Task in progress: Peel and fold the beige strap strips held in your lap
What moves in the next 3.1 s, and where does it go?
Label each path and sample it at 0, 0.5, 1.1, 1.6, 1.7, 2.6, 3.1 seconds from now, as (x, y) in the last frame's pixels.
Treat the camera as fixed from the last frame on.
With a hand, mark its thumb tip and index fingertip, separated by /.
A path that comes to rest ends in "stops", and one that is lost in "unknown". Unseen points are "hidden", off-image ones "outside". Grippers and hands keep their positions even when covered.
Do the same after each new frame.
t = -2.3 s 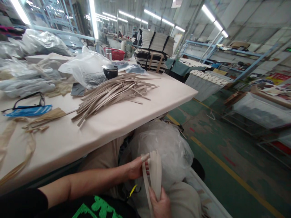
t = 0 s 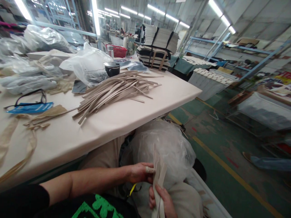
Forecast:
bundle of beige straps: (159, 180) (155, 184) (165, 186) (190, 201) (190, 201) (165, 178) (177, 176)
left hand: (156, 172)/(158, 174) (156, 182)/(152, 181) (154, 173)/(150, 187) (152, 170)/(149, 163) (152, 171)/(150, 160) (152, 172)/(151, 167) (153, 153)/(151, 155)
right hand: (157, 183)/(151, 188) (149, 180)/(147, 184) (160, 182)/(158, 195) (186, 189)/(183, 186) (185, 189)/(181, 186) (160, 166)/(158, 168) (169, 165)/(167, 164)

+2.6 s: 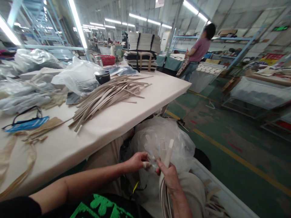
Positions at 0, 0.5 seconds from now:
bundle of beige straps: (165, 170) (175, 166)
left hand: (152, 166)/(151, 163) (151, 148)/(150, 151)
right hand: (158, 159)/(157, 161) (167, 156)/(166, 157)

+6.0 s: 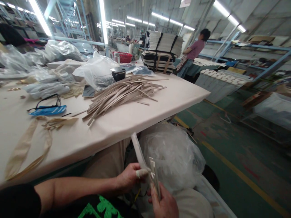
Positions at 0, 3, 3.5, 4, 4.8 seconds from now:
bundle of beige straps: (155, 182) (159, 185) (160, 185) (163, 188) (153, 187)
single beige strap: (141, 159) (147, 172) (147, 172) (148, 172) (146, 202)
left hand: (146, 167)/(148, 169) (154, 180)/(154, 188) (154, 179)/(153, 188) (152, 176)/(151, 186) (149, 191)/(148, 191)
right hand: (154, 186)/(151, 193) (160, 193)/(158, 195) (161, 194)/(158, 195) (161, 193)/(159, 192) (152, 191)/(148, 181)

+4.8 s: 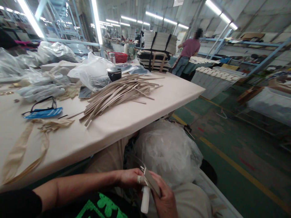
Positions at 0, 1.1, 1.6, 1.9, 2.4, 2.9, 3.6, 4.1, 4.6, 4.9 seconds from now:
bundle of beige straps: (152, 183) hidden hidden (166, 180) (153, 176) (155, 177) (159, 176) stops
single beige strap: (145, 197) (160, 184) (142, 164) (143, 161) (147, 168) (149, 168) (146, 167) (146, 165) (144, 163) (144, 163)
left hand: (148, 186)/(148, 187) (139, 154)/(141, 157) (146, 168)/(148, 158) (144, 158)/(149, 155) (149, 172)/(157, 172) (149, 174)/(154, 182) (151, 171)/(153, 180) (152, 177)/(152, 182) (152, 172)/(154, 177) (152, 172)/(154, 177)

